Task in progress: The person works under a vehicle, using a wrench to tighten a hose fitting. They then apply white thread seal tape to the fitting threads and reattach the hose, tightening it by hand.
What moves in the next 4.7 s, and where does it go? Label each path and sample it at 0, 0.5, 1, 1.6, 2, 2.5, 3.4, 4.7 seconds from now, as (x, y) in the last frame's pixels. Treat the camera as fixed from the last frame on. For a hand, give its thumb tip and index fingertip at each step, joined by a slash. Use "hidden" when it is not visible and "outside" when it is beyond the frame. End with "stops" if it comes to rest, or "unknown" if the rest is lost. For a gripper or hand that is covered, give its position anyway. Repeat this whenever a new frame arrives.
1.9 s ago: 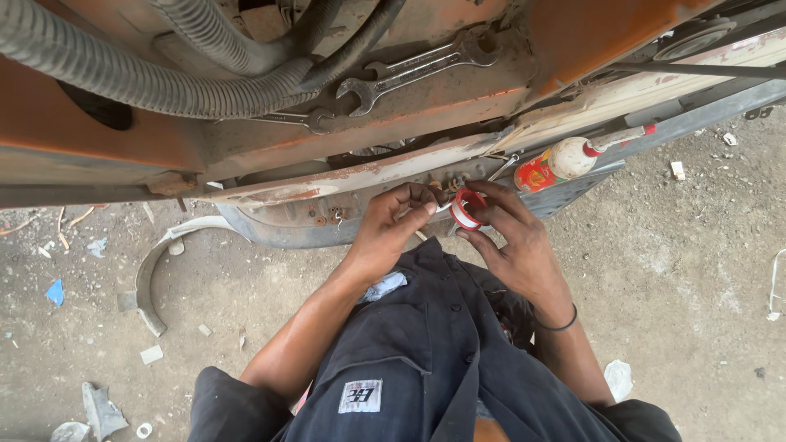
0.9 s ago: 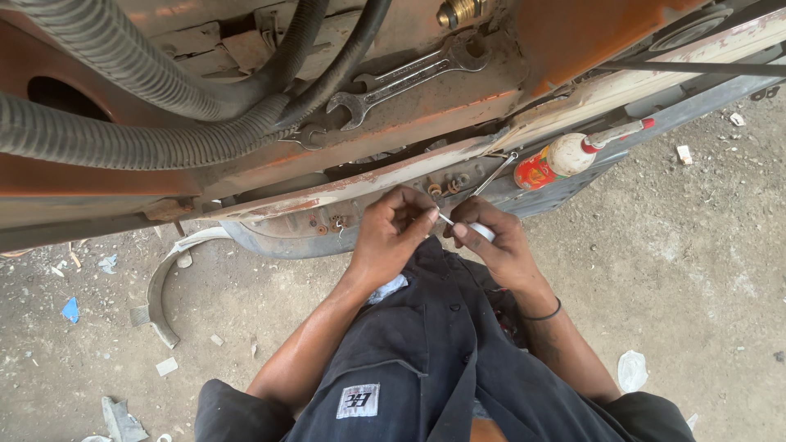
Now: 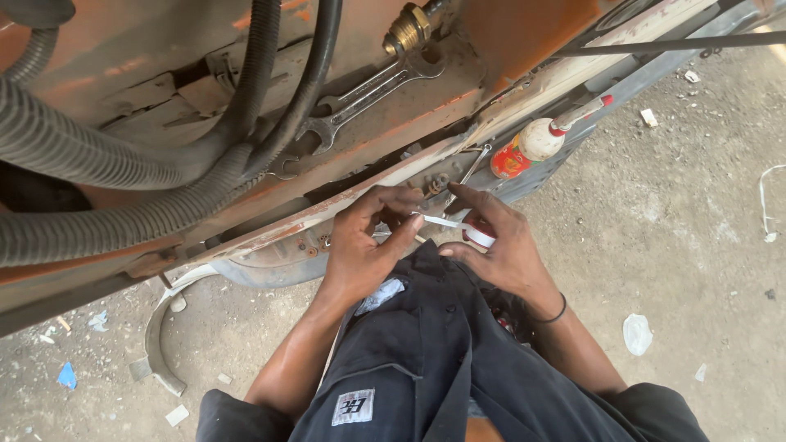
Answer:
red spool of white thread seal tape: (480, 235) (459, 228) (455, 230) (474, 232) (529, 246) (555, 250) (739, 122) (724, 111)
thin black hose with brass fitting: (408, 28) (408, 28) (408, 28) (408, 28) (408, 28) (522, 90) (705, 32) (707, 37)
left hand: (420, 222)/(415, 201) (415, 222)/(413, 202) (423, 231)/(426, 207) (424, 232)/(426, 215) (417, 175)/(420, 163) (480, 123)/(512, 40) (659, 55)/outside (642, 21)/outside
right hand: (438, 256)/(454, 187) (457, 236)/(444, 206) (429, 253)/(431, 197) (448, 234)/(448, 216) (485, 227)/(494, 216) (521, 230)/(530, 221) (652, 74)/(725, 50) (657, 68)/(740, 22)

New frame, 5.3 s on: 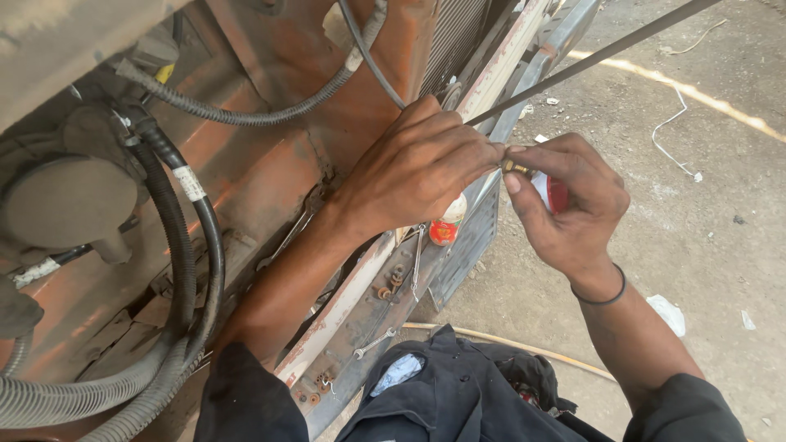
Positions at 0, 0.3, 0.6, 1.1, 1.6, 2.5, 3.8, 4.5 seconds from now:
red spool of white thread seal tape: (550, 192) (580, 198) (577, 121) (569, 115) (598, 147) (573, 193) (520, 171) (508, 173)
thin black hose with brass fitting: (512, 165) (514, 164) (515, 168) (519, 172) (515, 181) (511, 177) (505, 185) (506, 193)
left hand: (493, 172)/(496, 152) (494, 167)/(500, 151) (488, 172)/(496, 154) (503, 169)/(500, 161) (507, 195)/(509, 166) (507, 195)/(497, 164) (488, 199)/(487, 177) (484, 206)/(486, 183)
right hand: (509, 171)/(517, 154) (558, 188)/(559, 167) (548, 115)/(555, 120) (533, 108)/(549, 111) (562, 138)/(576, 142) (532, 171)/(536, 169) (530, 158)/(518, 133) (544, 140)/(508, 141)

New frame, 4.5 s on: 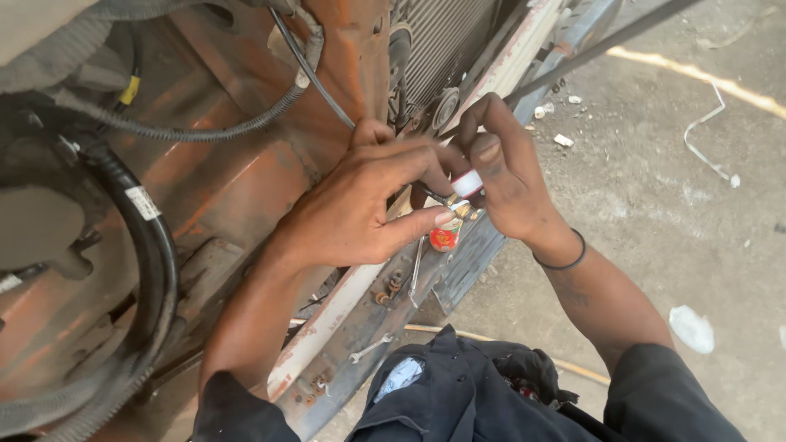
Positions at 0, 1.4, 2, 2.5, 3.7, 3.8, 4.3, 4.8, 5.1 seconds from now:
red spool of white thread seal tape: (468, 184) (443, 224) (492, 175) (483, 173) (465, 182) (461, 204) (466, 257) (461, 201) (458, 255)
right hand: (496, 153)/(474, 146) (429, 240)/(437, 236) (538, 160)/(484, 150) (469, 220)/(469, 180) (474, 223)/(452, 204) (457, 244)/(453, 228) (485, 273)/(461, 258) (459, 245)/(452, 230) (459, 278)/(447, 271)

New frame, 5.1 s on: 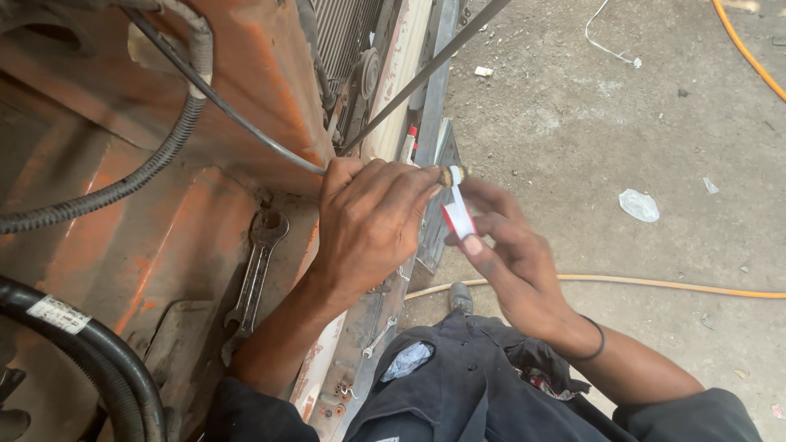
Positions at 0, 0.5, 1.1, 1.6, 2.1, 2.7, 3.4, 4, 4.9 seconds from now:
red spool of white thread seal tape: (459, 222) (475, 151) (447, 207) (463, 240) (460, 237) (438, 83) (425, 131) (442, 228) (469, 250)
thin black hose with brass fitting: (452, 176) (458, 190) (450, 179) (449, 177) (450, 173) (459, 200) (460, 214) (457, 206) (449, 188)
left hand: (431, 190)/(435, 170) (439, 198)/(442, 187) (429, 192)/(430, 175) (430, 190)/(429, 174) (433, 185)/(429, 173) (437, 210)/(436, 197) (436, 226)/(441, 206) (432, 214)/(435, 198) (431, 201)/(432, 186)
right hand: (466, 244)/(451, 241) (509, 132)/(456, 144) (452, 223)/(440, 215) (470, 258)/(457, 261) (469, 253)/(455, 247) (432, 107)/(434, 103) (418, 154)/(422, 146) (435, 240)/(435, 234) (485, 273)/(467, 276)

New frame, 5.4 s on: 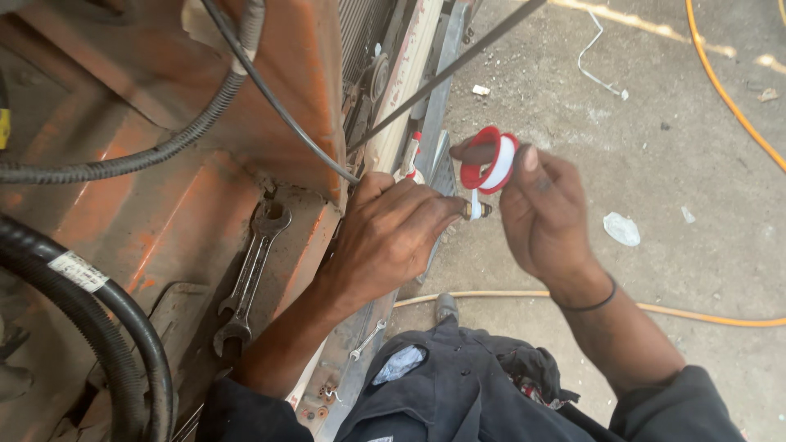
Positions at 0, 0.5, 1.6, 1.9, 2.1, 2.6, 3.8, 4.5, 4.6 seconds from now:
red spool of white thread seal tape: (490, 160) (461, 181) (465, 240) (471, 257) (479, 258) (484, 169) (488, 152) (479, 252) (487, 250)
left hand: (454, 220)/(460, 207) (449, 217)/(457, 202) (446, 215)/(454, 200) (445, 209)/(453, 193) (446, 208)/(454, 194) (455, 223)/(460, 206) (453, 223)/(463, 210) (445, 210)/(453, 194) (443, 205)/(452, 193)
right hand: (537, 146)/(477, 147) (465, 222)/(457, 206) (471, 258)/(458, 254) (478, 277)/(462, 273) (491, 276)/(470, 272) (523, 179)/(468, 169) (520, 137)/(470, 140) (485, 274)/(465, 271) (492, 271)/(470, 269)

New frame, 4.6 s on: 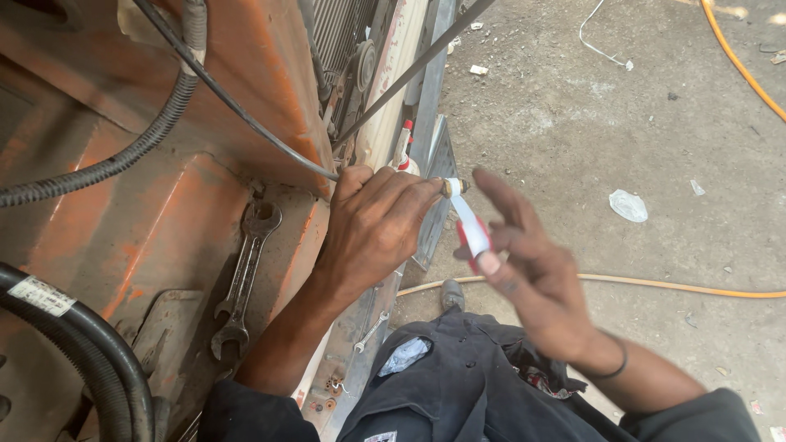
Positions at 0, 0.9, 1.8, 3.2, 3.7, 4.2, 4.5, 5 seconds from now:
red spool of white thread seal tape: (474, 241) (446, 221) (477, 267) (447, 168) (439, 182) (447, 232) (457, 236) (459, 160)
thin black hose with brass fitting: (453, 187) (458, 189) (447, 181) (451, 200) (452, 208) (445, 190) (443, 190) (452, 205)
left hand: (429, 196)/(438, 183) (435, 199)/(439, 184) (425, 193)/(429, 178) (431, 211)/(435, 194) (429, 215)/(433, 203) (422, 202)/(428, 187) (422, 198)/(427, 185) (432, 217)/(436, 205)
right hand: (479, 262)/(459, 260) (462, 255)/(440, 221) (490, 283)/(472, 286) (447, 205)/(432, 181) (436, 202)/(434, 195) (456, 250)/(435, 237) (464, 260)/(444, 251) (492, 160)/(448, 148)

